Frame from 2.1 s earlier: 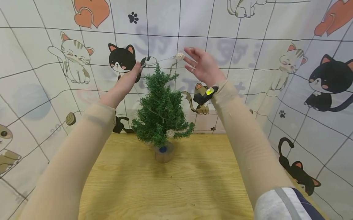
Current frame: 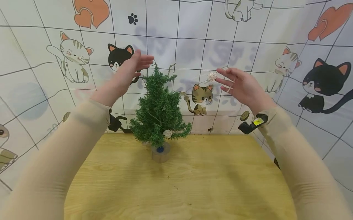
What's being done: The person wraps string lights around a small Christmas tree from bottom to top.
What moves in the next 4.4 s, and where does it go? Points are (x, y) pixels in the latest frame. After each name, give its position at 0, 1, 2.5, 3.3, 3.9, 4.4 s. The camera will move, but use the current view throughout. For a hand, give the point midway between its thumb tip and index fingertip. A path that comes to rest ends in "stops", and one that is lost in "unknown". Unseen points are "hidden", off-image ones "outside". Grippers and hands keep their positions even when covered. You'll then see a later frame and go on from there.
string lights with white woven balls: (212, 76) (195, 78) (156, 76) (127, 71) (130, 74) (133, 83)
left hand: (149, 55) (195, 78) (161, 62) (127, 53) (132, 57) (128, 65)
right hand: (229, 71) (200, 78) (173, 87) (161, 79) (132, 69) (145, 65)

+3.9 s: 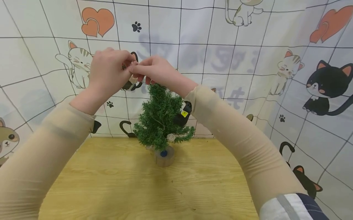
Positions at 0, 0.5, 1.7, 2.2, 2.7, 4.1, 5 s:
string lights with white woven balls: (133, 79) (137, 87) (174, 74) (172, 99) (171, 100) (171, 106) hidden
left hand: (135, 63) (132, 70) (155, 70) (151, 82) (146, 82) (158, 72) unknown
right hand: (135, 74) (147, 70) (184, 73) (185, 99) (183, 102) (180, 113) unknown

